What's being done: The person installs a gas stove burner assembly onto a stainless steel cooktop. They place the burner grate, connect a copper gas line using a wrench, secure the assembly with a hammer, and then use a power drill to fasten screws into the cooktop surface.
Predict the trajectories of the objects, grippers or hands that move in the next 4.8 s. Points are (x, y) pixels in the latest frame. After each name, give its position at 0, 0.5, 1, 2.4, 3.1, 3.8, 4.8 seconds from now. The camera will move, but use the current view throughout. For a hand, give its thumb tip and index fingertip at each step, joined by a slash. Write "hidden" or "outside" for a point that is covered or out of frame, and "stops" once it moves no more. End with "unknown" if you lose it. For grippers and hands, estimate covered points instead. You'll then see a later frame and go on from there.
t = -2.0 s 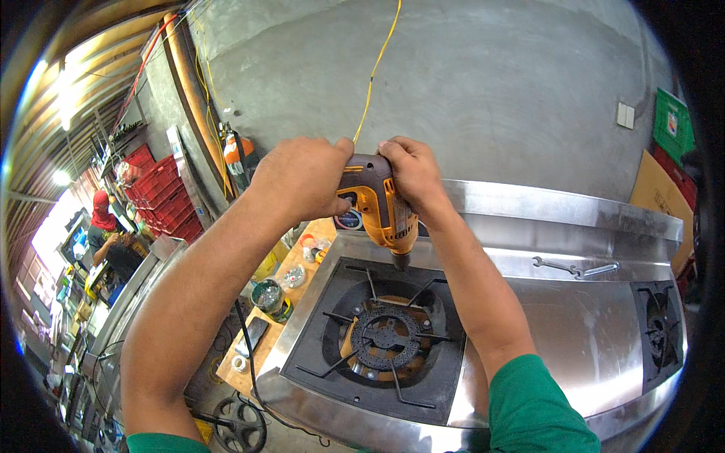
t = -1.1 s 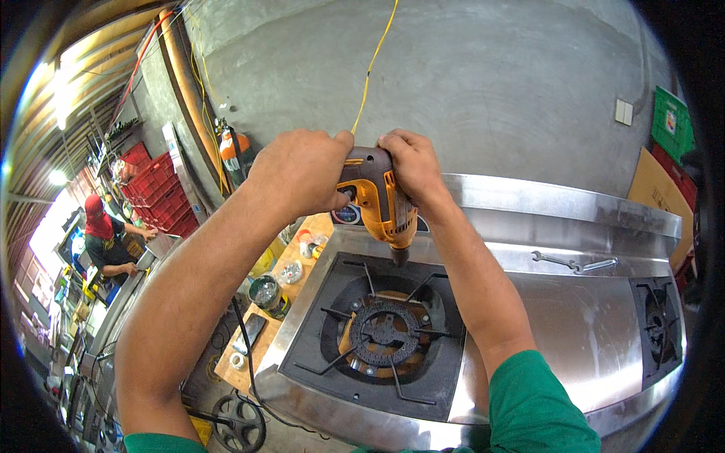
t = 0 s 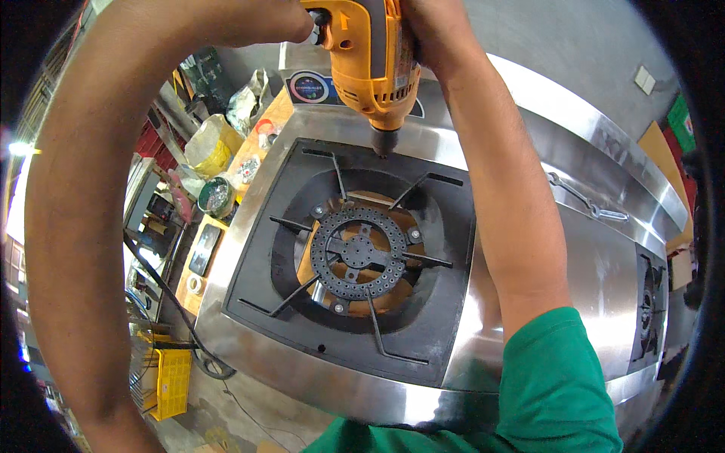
orange and dark gray power drill: (368, 48) (380, 53) (378, 54) hidden hidden hidden (695, 233)
left hand: (285, 27)/outside (302, 38)/outside (310, 45)/outside unknown

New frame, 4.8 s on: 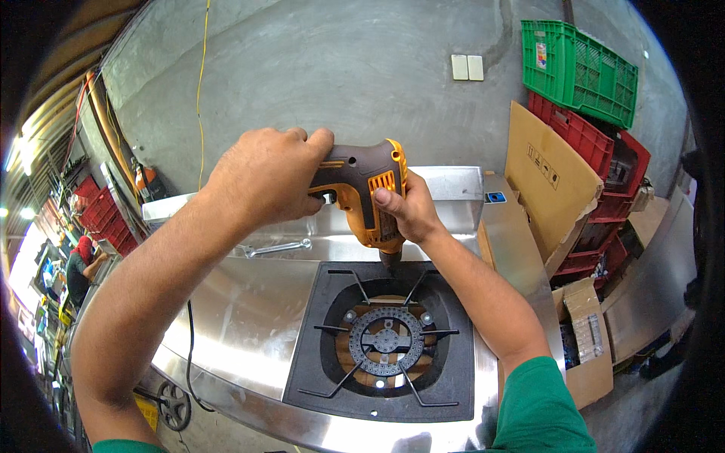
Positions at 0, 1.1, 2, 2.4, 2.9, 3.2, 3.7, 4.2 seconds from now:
left hand: (308, 203)/(308, 154) (305, 197)/(306, 154) (291, 184)/(297, 146) (297, 182)/(304, 142) (296, 182)/(302, 146) (293, 183)/(301, 143) (298, 179)/(305, 143) (299, 184)/(301, 146)

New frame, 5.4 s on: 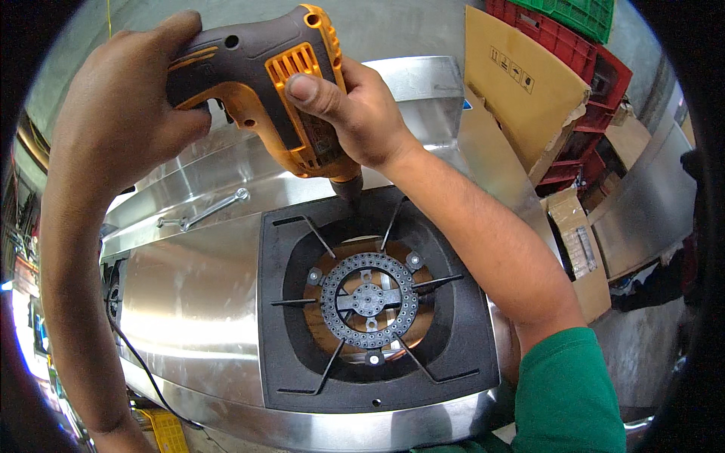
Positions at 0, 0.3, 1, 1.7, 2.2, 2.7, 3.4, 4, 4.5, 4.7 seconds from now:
left hand: (174, 110)/(174, 62) (179, 110)/(177, 60) (186, 112)/(183, 54) (183, 106)/(178, 56) (184, 114)/(175, 65) (191, 115)/(186, 57) unknown
right hand: (289, 93)/(283, 79) (294, 90)/(287, 80) (303, 88)/(291, 77) (300, 89)/(288, 78) (277, 79)/(279, 80) (293, 82)/(292, 76) (292, 86)/(284, 79) (307, 98)/(292, 77) (299, 92)/(291, 75) (294, 96)/(289, 79)

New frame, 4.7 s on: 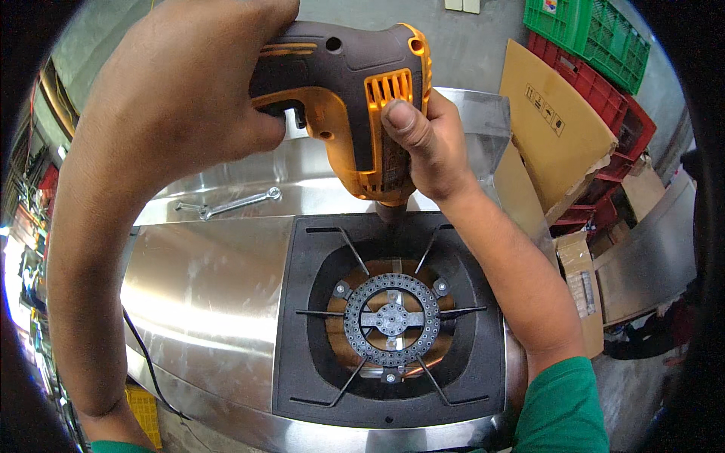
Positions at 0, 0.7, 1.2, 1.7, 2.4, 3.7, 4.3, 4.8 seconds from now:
orange and dark gray power drill: (361, 111) (380, 110) (379, 100) (371, 103) (375, 109) outside outside outside
left hand: (249, 110)/(265, 42) (291, 103)/(276, 43) (270, 89)/(284, 29) (251, 85)/(275, 24) (261, 85)/(281, 28) unknown
right hand: (388, 115)/(361, 90) (408, 108)/(371, 93) (413, 103)/(371, 88) (405, 103)/(363, 93) (400, 101)/(362, 93) unknown

